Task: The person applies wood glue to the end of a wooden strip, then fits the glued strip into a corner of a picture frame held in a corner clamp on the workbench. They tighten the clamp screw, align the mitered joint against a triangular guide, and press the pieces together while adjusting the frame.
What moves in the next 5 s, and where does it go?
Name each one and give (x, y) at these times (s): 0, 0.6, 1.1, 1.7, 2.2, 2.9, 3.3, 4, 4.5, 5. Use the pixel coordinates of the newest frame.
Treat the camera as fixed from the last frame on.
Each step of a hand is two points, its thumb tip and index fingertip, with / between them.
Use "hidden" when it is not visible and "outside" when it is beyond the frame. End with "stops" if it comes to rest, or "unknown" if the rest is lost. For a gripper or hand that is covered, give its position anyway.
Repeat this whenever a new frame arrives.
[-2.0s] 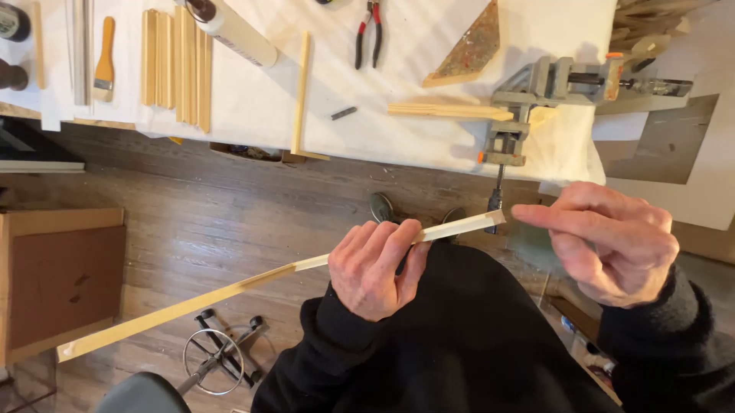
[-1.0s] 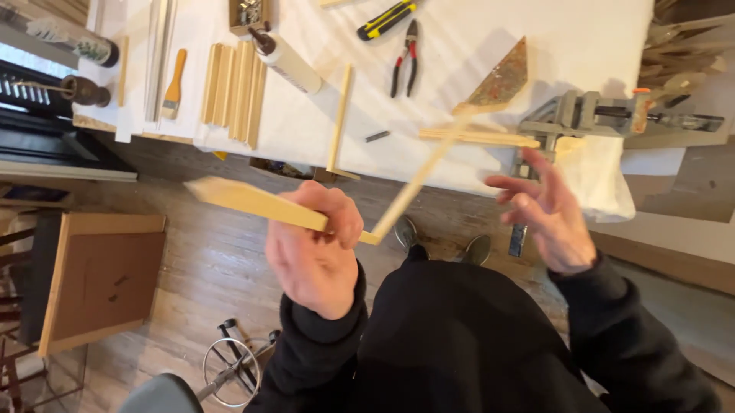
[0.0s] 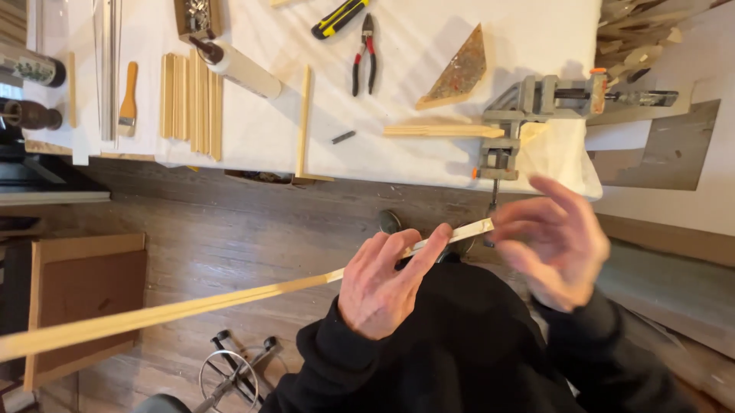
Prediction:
L-shaped wooden frame half: (304, 282) (303, 287) (301, 289) (300, 289) (299, 286) (301, 285) (295, 257) (456, 92) (529, 10) (531, 24)
L-shaped wooden frame half: (303, 132) (303, 132) (303, 132) (303, 132) (303, 132) (303, 132) (303, 132) (303, 132) (306, 113) (313, 118)
left hand: (416, 261)/(445, 223) (412, 269)/(442, 228) (413, 269)/(443, 230) (411, 268)/(442, 228) (414, 268)/(444, 229) (417, 270)/(446, 230) (414, 259)/(445, 222) (395, 206)/(398, 189) (320, 135)/(300, 117) (315, 140)/(309, 128)
right hand: (505, 246)/(535, 179) (542, 238)/(523, 219) (529, 241)/(506, 221) (531, 249)/(506, 226) (529, 250)/(507, 221) (532, 249)/(513, 221) (548, 193)/(529, 152) (509, 124)/(530, 77) (558, 49)/(589, 17) (560, 65)/(587, 32)

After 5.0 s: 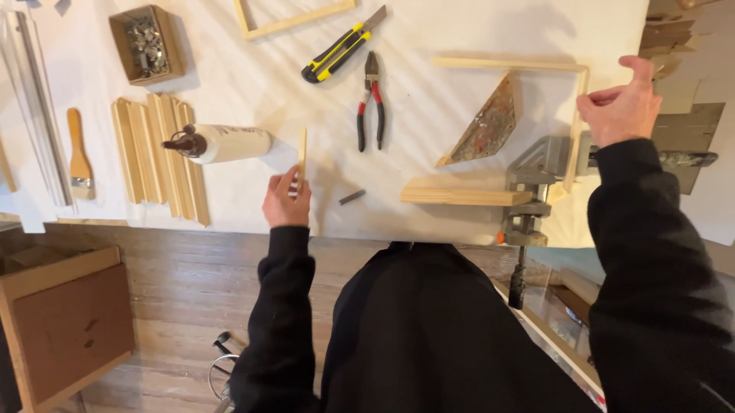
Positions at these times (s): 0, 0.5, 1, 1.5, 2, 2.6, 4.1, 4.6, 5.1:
L-shaped wooden frame half: (563, 67) (487, 87) stops
L-shaped wooden frame half: (302, 161) (176, 314) outside outside outside outside (151, 411) (232, 341) (235, 339)
white glue bottle: (224, 143) (224, 143) (169, 199) (174, 282) (98, 322) (113, 322) (195, 259) (140, 292) (84, 327)
left hand: (305, 183)/(298, 169) (203, 309)/(192, 294) (163, 353)/(153, 350) (142, 370)/(129, 371) (155, 378)/(134, 375) (176, 381)/(152, 378) (245, 312)/(241, 318) (312, 274)/(309, 277) (314, 279)/(311, 274)
right hand: (585, 101)/(621, 66) (298, 136)/(287, 169) (195, 144)/(185, 149) (184, 255)/(193, 205) (118, 304)/(103, 212) (133, 316)/(127, 216) (226, 224)/(234, 203) unknown

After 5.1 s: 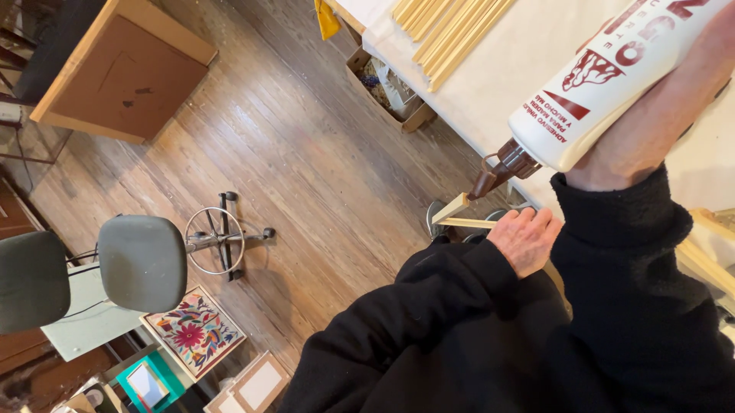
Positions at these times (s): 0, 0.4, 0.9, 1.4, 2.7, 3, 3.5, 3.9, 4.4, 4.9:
L-shaped wooden frame half: (444, 221) (444, 220) (444, 220) (371, 231) (426, 191) (483, 245) (506, 302) (512, 311) (519, 313) (518, 316)
white glue bottle: (603, 78) (601, 76) (615, 60) outside hidden hidden hidden hidden hidden hidden
left hand: (548, 236)/(549, 229) (546, 238)/(550, 228) (547, 238)/(548, 231) (472, 217)/(460, 220) (564, 239)/(585, 213) (624, 297)/(655, 274) (654, 345)/(690, 326) (660, 354)/(695, 336) (664, 356)/(698, 337) (666, 360)/(701, 342)
right hand: outside (721, 48)/(665, 39) (695, 12)/(671, 2) (621, 11)/outside (682, 302)/(671, 275) outside outside outside outside outside

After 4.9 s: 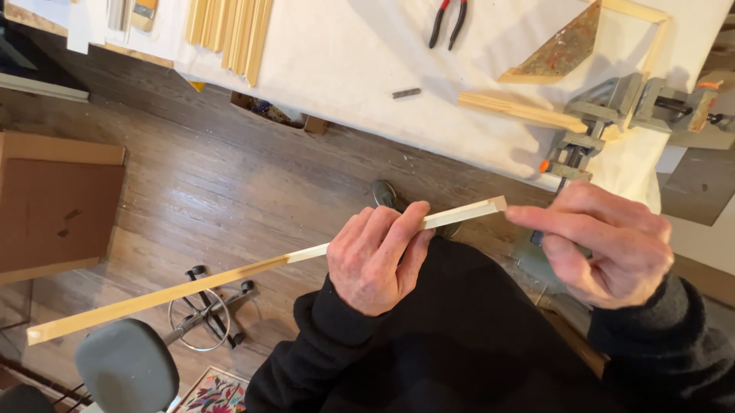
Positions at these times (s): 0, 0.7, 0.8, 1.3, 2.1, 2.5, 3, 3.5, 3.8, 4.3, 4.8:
L-shaped wooden frame half: (278, 262) (357, 245) (363, 257) (354, 220) (333, 251) stops
left hand: (427, 228)/(423, 201) (208, 231)/(267, 219) (201, 219)/(262, 225) (468, 235)/(481, 189) (435, 242)/(472, 204) (430, 241)/(470, 204) (431, 242)/(470, 202) (435, 244)/(473, 203) (435, 245)/(475, 203) (437, 245)/(475, 205) (439, 247)/(478, 208)
right hand: (548, 224)/(524, 202) (499, 180)/(506, 119) (515, 180)/(510, 109) (488, 203)/(538, 115) (571, 226)/(561, 202) (573, 226)/(559, 204) (568, 227)/(556, 202) (577, 222)/(565, 195) (578, 226)/(559, 196) (579, 229)/(559, 197) (590, 244)/(570, 199)

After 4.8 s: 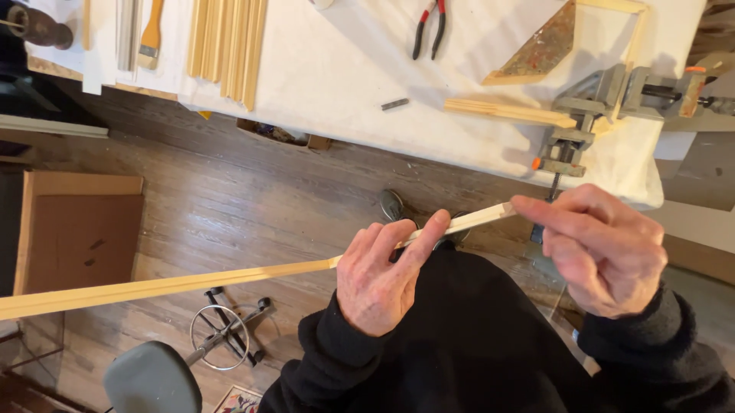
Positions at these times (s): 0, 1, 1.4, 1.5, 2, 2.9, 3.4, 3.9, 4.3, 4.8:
L-shaped wooden frame half: (632, 8) (632, 8) (632, 8) (632, 8) (632, 8) (632, 8) (632, 8) (632, 8) outside outside
L-shaped wooden frame half: (312, 266) (520, 96) (464, 103) (462, 108) (470, 121) (469, 90) stops
paint-stained triangular guide: (541, 50) (541, 50) (541, 50) (541, 50) (541, 50) (556, 31) (550, 41) (562, 45) (613, 53) (622, 65)
left hand: (416, 251)/(443, 210) outside (465, 18)/(471, 5) (468, 28)/(473, 17) (471, 46)/(478, 38) (540, 74)/(523, 34) (538, 80)/(522, 42) (536, 74)/(539, 54) (578, 78)/(581, 58) (590, 84)/(589, 66)
right hand: (553, 236)/(533, 193) outside (717, 182)/outside (707, 161)/outside (687, 58)/(682, 35) (578, 39)/(554, 31) (572, 58)/(557, 30) (640, 54)/(667, 28) (635, 56)/(662, 23) (639, 52)/(665, 19)

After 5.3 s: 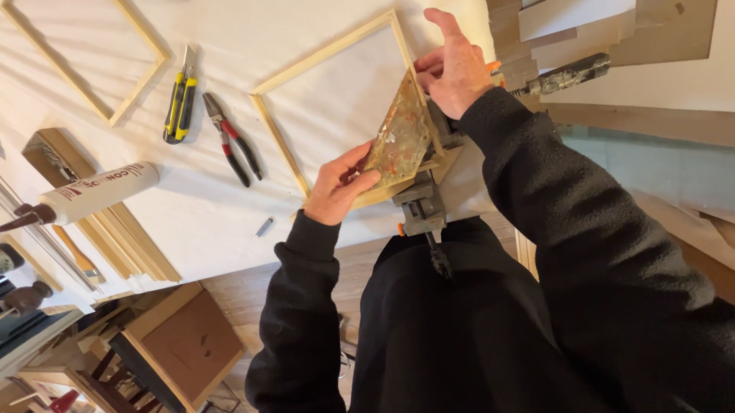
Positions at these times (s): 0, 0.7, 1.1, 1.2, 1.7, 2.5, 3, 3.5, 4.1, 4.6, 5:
L-shaped wooden frame half: (377, 23) (373, 25) (372, 27) (373, 26) (366, 28) (219, 137) stops
L-shaped wooden frame half: (307, 193) (307, 193) (307, 193) (307, 193) (307, 193) (307, 193) (298, 204) (302, 207) (298, 210) (294, 218) (295, 211)
paint-stained triangular guide: (402, 138) (395, 133) (394, 130) (396, 127) (393, 129) (386, 150) (386, 150) (381, 167) (367, 179) (350, 174) (350, 174)
left hand: (374, 174)/(374, 140) (373, 170)/(371, 139) (374, 168)/(369, 137) (374, 168)/(369, 137) (373, 167)/(368, 140) (350, 221)/(331, 179) (337, 222)/(339, 197) (342, 224)/(344, 200) (338, 225)/(342, 201) (324, 233)/(321, 223) (347, 221)/(356, 208)
right hand: (417, 78)/(427, 13) (422, 78)/(425, 10) (420, 77)/(422, 18) (420, 77)/(421, 18) (414, 74)/(418, 16) (422, 116)/(403, 60) (393, 201)/(350, 109) (402, 199)/(336, 123) (400, 190)/(329, 128) (452, 206)/(467, 172) (420, 261)/(433, 236)

